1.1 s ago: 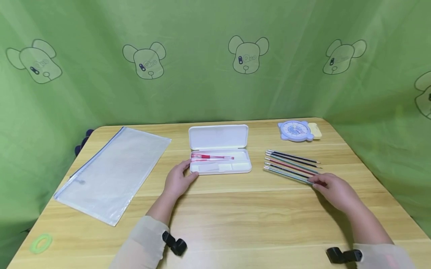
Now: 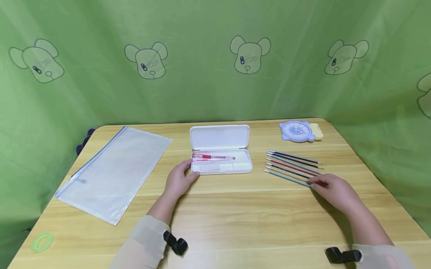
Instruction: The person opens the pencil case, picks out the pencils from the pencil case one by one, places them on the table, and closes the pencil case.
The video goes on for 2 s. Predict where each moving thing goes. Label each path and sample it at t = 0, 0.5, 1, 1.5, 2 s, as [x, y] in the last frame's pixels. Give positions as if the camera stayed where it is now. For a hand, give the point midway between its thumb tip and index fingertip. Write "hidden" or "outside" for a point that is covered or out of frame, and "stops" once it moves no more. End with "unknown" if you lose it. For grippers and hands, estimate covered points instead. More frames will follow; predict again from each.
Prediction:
right hand: [317, 182] [291, 156] [264, 134] [258, 132] [261, 149]

